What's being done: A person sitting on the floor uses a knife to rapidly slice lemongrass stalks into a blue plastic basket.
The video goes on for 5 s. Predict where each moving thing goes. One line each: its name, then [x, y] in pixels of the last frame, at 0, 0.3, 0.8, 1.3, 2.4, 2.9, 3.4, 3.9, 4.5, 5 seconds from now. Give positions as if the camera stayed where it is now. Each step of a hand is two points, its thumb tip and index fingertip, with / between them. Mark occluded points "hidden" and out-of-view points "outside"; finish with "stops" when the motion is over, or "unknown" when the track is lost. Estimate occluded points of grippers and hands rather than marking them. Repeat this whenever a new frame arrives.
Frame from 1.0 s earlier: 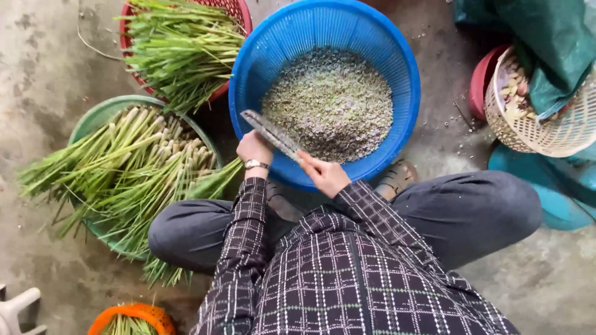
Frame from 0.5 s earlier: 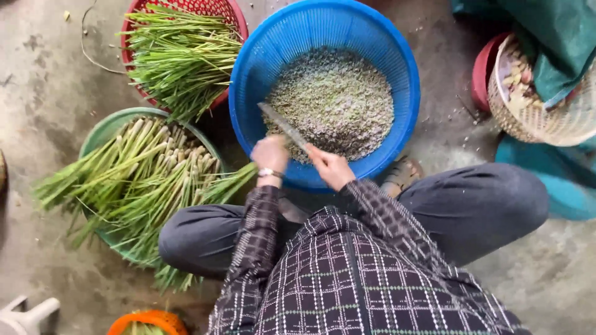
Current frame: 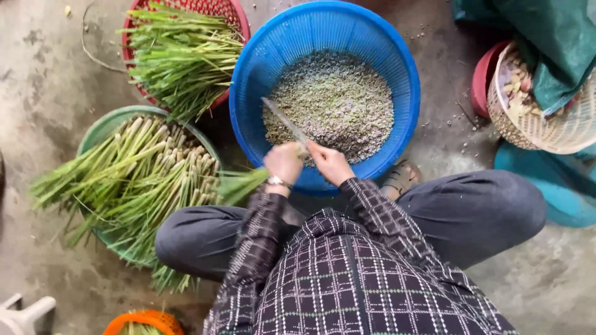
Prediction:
knife with orange handle: [293, 129] [283, 143] [294, 125] [285, 133] [284, 127] [289, 123] [285, 123] [297, 112] [285, 118] [276, 131]
bundle of lemongrass stalks: [248, 181] [241, 187] [271, 137] [275, 142] [247, 185] [243, 184] [253, 189] [265, 167] [271, 172] [258, 178]
left hand: [291, 157]/[296, 154] [268, 137]/[267, 134] [282, 142]/[280, 139] [290, 153]/[290, 149] [288, 157]/[289, 153] [285, 150]/[288, 151] [295, 162]/[295, 157] [282, 134]/[285, 135] [287, 145]/[288, 139] [262, 132]/[267, 130]
right hand: [310, 150]/[308, 147] [307, 168]/[302, 156] [316, 150]/[311, 144] [308, 155]/[304, 147] [305, 147]/[302, 146] [309, 151]/[306, 145] [305, 144]/[300, 141] [317, 141]/[313, 136] [307, 148]/[304, 138] [306, 159]/[303, 153]

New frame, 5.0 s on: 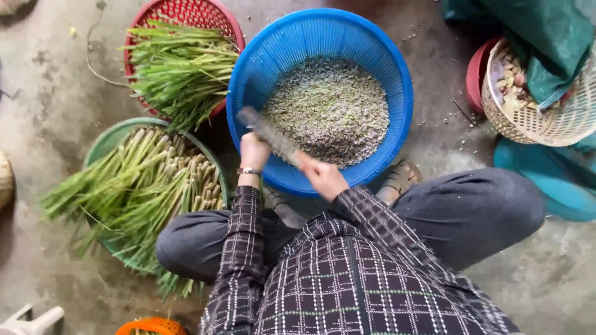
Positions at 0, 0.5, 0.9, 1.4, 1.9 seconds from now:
knife with orange handle: [276, 140] [291, 127] [285, 133] [311, 137] [356, 147]
bundle of lemongrass stalks: [260, 186] [254, 195] [238, 193] [180, 138] [174, 122]
left hand: [263, 141]/[267, 139] [295, 151]/[297, 150] [275, 145]/[276, 144] [251, 120]/[259, 118] [240, 101]/[235, 99]
right hand: [305, 167]/[303, 160] [311, 152]/[307, 148] [306, 159]/[299, 152] [320, 160]/[320, 146] [353, 158]/[356, 152]

